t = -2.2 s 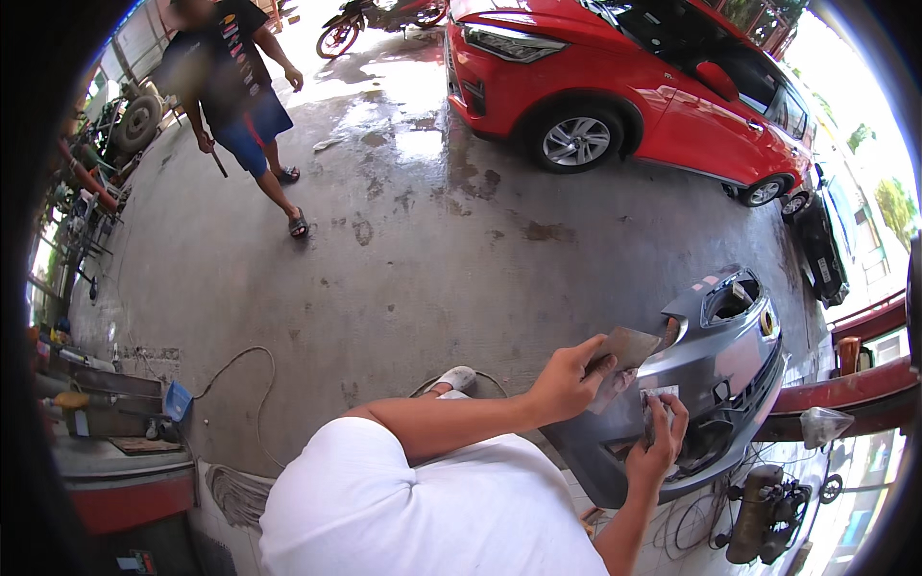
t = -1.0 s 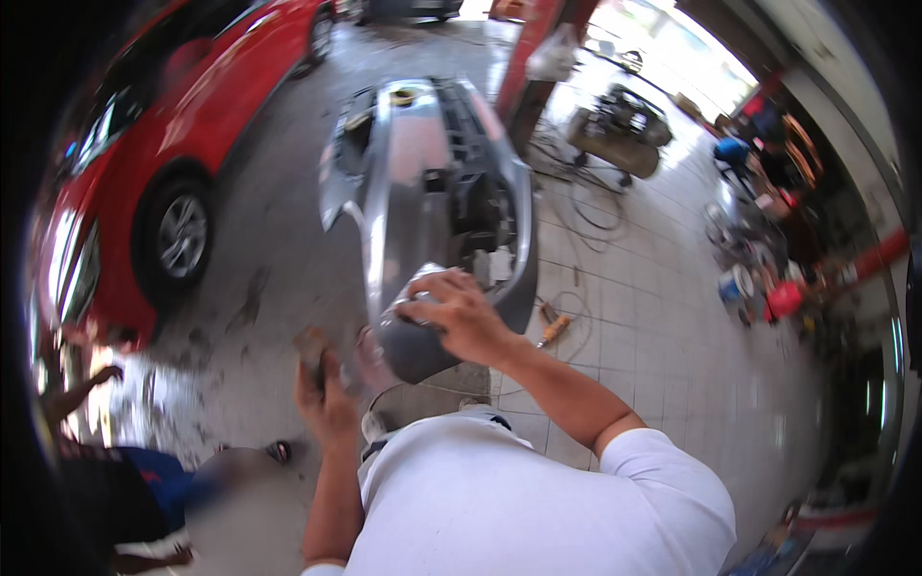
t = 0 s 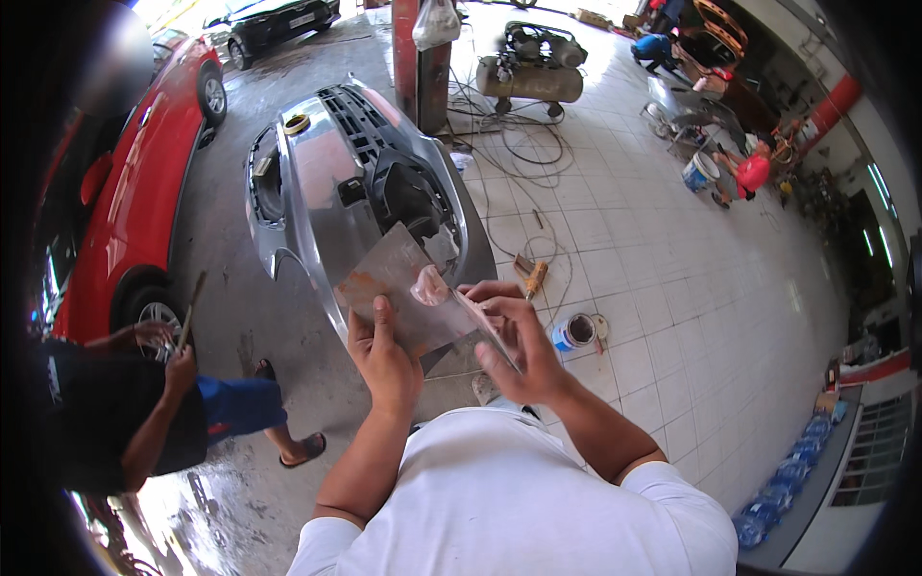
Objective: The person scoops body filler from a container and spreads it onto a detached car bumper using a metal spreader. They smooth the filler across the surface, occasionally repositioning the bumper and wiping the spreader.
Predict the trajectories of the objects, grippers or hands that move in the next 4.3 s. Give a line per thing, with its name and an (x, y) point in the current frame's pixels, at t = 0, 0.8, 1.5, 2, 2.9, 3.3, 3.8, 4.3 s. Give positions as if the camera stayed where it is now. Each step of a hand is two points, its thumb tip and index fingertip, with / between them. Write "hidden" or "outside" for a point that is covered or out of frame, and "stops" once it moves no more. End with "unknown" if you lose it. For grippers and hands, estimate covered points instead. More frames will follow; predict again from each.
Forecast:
wide metal mixing plate: (405, 292) (335, 325) (351, 327) (346, 328) (354, 334) (372, 319) (347, 334) (338, 330)
small metal filler spreader: (487, 330) (433, 359) (432, 318) (404, 332) (425, 332) (415, 313) (403, 332) (449, 347)
left hand: (372, 300)/(370, 281) (327, 340)/(318, 320) (342, 342)/(333, 322) (340, 346)/(334, 328) (327, 344)/(326, 329) (370, 335)/(367, 323) (323, 336)/(326, 320) (319, 342)/(315, 328)
right hand: (485, 344)/(477, 307) (449, 390)/(415, 386) (452, 357)/(411, 351) (425, 363)/(385, 359) (451, 354)/(423, 332) (434, 343)/(408, 340) (423, 361)/(399, 352) (445, 329)/(412, 339)

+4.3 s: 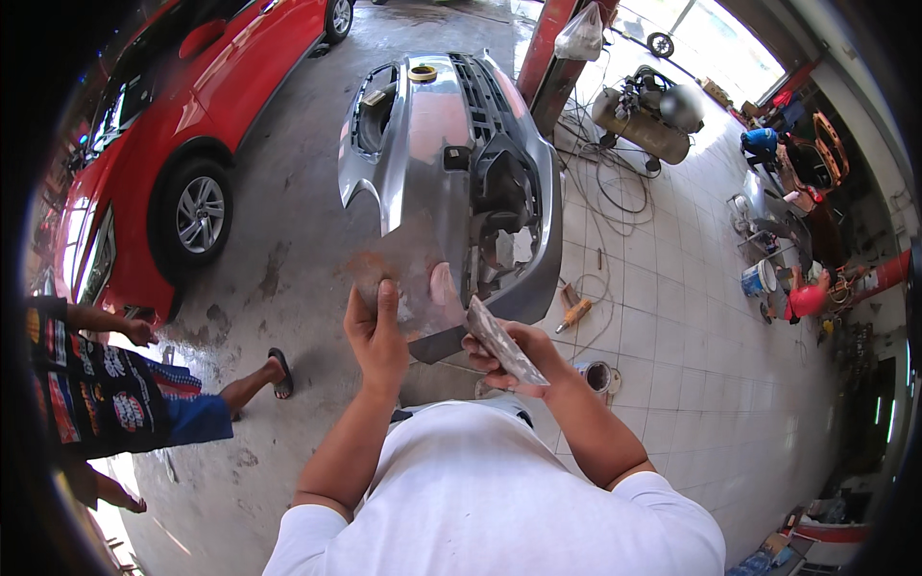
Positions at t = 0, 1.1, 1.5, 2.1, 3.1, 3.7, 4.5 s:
wide metal mixing plate: (408, 281) (394, 291) (390, 314) (348, 316) (368, 350) (324, 312) (358, 323)
small metal filler spreader: (503, 343) (440, 330) (441, 292) (416, 296) (423, 294) (407, 349) (415, 314)
left hand: (384, 284)/(384, 269) (384, 296)/(385, 282) (363, 301)/(372, 290) (332, 325)/(327, 317) (344, 346)/(347, 336) (315, 328)/(313, 315) (345, 336)/(341, 326)
right hand: (506, 325)/(471, 320) (460, 361)/(426, 343) (451, 319)/(424, 308) (439, 337)/(388, 332) (451, 325)/(409, 315) (433, 380)/(390, 384) (429, 353)/(387, 345)

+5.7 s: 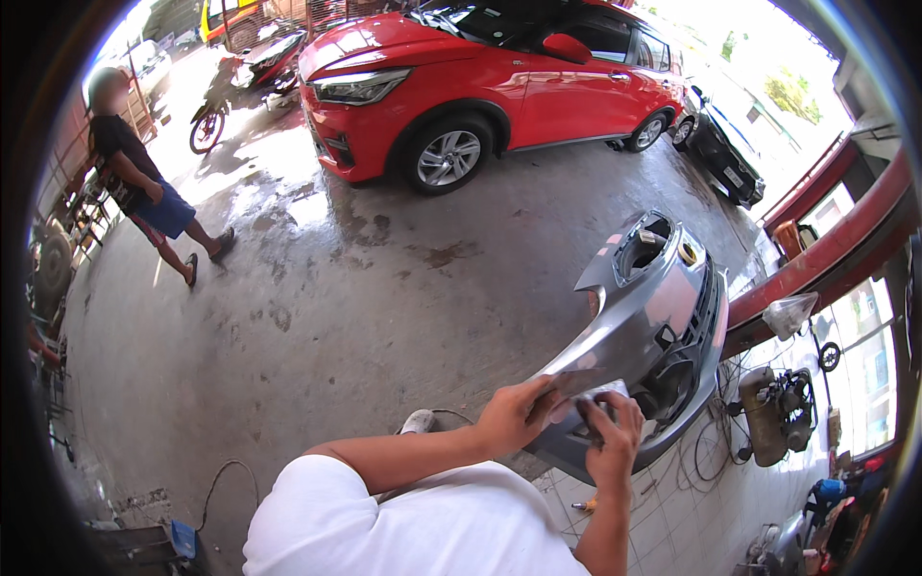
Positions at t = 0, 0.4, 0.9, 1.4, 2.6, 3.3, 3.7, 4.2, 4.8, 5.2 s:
wide metal mixing plate: (562, 395) (568, 335) (579, 358) (573, 341) (577, 386) (596, 367) (580, 382) (569, 358) (560, 339) (572, 363)
small metal filler spreader: (602, 406) (585, 415) (582, 406) (559, 415) (607, 409) (590, 409) (610, 408) (563, 412) (586, 406) (583, 399)
left hand: (554, 399)/(557, 385) (555, 340)/(555, 332) (569, 359)/(569, 353) (560, 333)/(564, 320) (573, 363)/(579, 359) (591, 375)/(601, 355) (576, 360)/(581, 357) (556, 359)/(559, 350) (548, 340)/(554, 334) (577, 362)/(587, 353)
right hand: (597, 433)/(585, 399) (567, 445)/(572, 419) (568, 441)/(562, 410) (542, 439)/(539, 419) (599, 431)/(601, 399) (581, 438)/(574, 402) (589, 430)/(605, 404) (543, 436)/(545, 410) (561, 429)/(565, 397) (556, 423)/(562, 391)

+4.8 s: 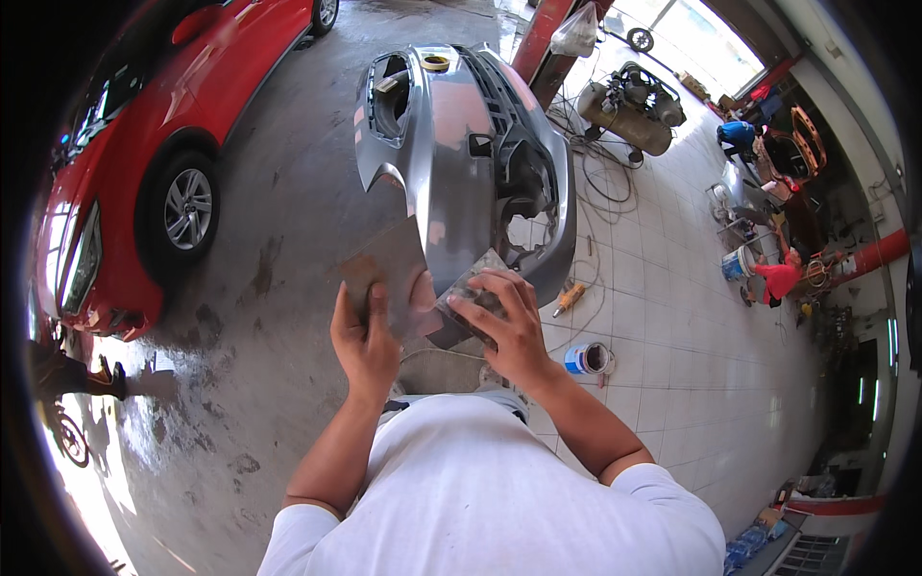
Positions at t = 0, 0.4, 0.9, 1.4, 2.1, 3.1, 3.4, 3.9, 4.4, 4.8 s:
wide metal mixing plate: (386, 274) (416, 290) (358, 272) (304, 323) (340, 273) (477, 150) (436, 96) (459, 92) (398, 113) (410, 132)
small metal filler spreader: (473, 291) (463, 293) (422, 300) (365, 317) (402, 318) (503, 174) (482, 138) (485, 111) (467, 93) (458, 100)
left hand: (378, 289)/(377, 274) (419, 286)/(419, 266) (356, 280)/(350, 275) (282, 320)/(287, 304) (324, 287)/(321, 271) (462, 149)/(463, 139) (424, 94)/(423, 93) (449, 94)/(452, 92) (381, 106)/(386, 111) (396, 126)/(404, 128)
right hand: (476, 327)/(448, 308) (466, 332)/(439, 311) (448, 322)/(404, 314) (391, 336)/(343, 324) (412, 363)/(379, 336) (500, 213)/(482, 180) (471, 168)/(466, 132) (486, 132)/(466, 108) (486, 98)/(468, 90) (472, 107)/(457, 101)

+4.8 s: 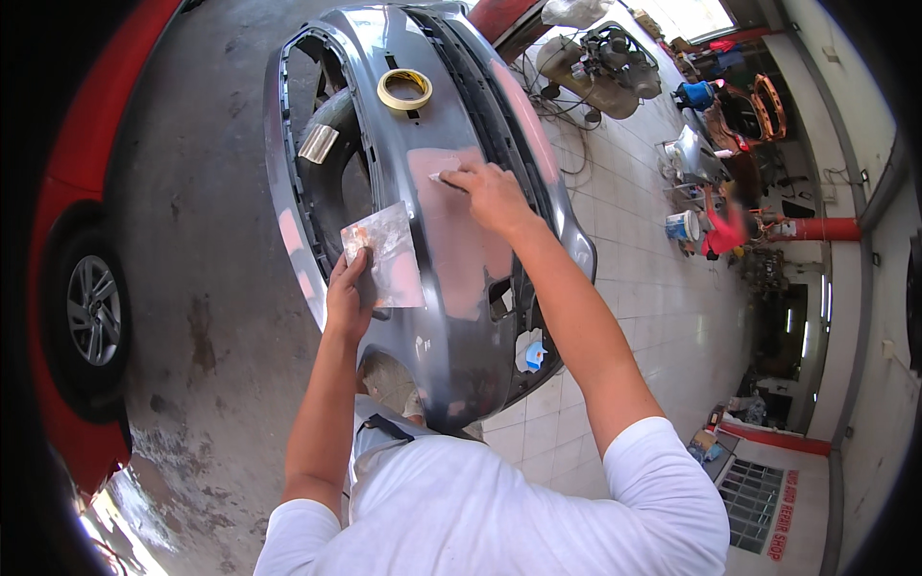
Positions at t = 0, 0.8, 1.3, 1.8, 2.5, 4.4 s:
wide metal mixing plate: (383, 256) (407, 243) (386, 227) (392, 233) (392, 235) (381, 235)
small metal filler spreader: (449, 176) (462, 147) (478, 236) (479, 159) (461, 139) (479, 291)
left hand: (359, 252)/(368, 239) (388, 239)/(394, 228) (361, 228)/(364, 214) (372, 231)/(374, 218) (370, 236)/(373, 222) (355, 240)/(359, 224)
right hand: (474, 195)/(448, 177) (485, 159)/(456, 147) (488, 255)/(466, 238) (493, 176)/(469, 160) (482, 150)/(454, 137) (491, 310)/(464, 296)

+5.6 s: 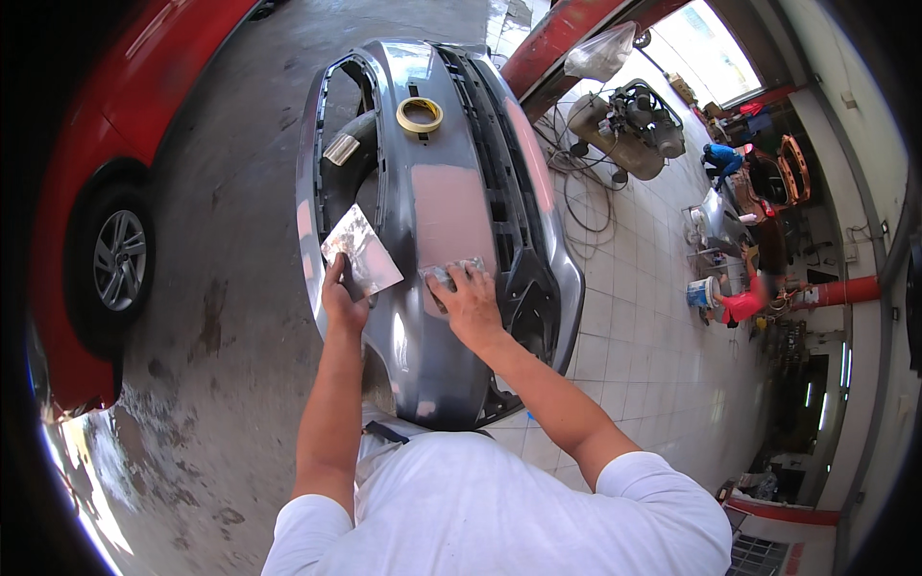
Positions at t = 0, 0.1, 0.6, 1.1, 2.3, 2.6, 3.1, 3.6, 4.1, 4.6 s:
wide metal mixing plate: (360, 253) (358, 257) (431, 297) (371, 234) (319, 319) (335, 313) (332, 318) (300, 338) (332, 327) (319, 329)
small metal filler spreader: (449, 272) (450, 296) (479, 301) (485, 239) (447, 165) (468, 228) (481, 252) (448, 160) (474, 243) (463, 231)
left hand: (337, 257)/(342, 247) (333, 262)/(338, 251) (404, 293)/(403, 278) (354, 246)/(354, 232) (299, 322)/(295, 313) (316, 315)/(313, 306) (312, 320)/(310, 309) (280, 344)/(277, 333) (310, 326)/(308, 316) (299, 332)/(297, 321)
right hand: (450, 297)/(430, 276) (450, 320)/(430, 301) (482, 338)/(465, 320) (506, 256)/(479, 240) (465, 182)/(437, 170) (472, 251)/(448, 232) (498, 271)/(467, 254) (466, 172)/(439, 160) (483, 269)/(455, 248) (486, 256)/(453, 236)

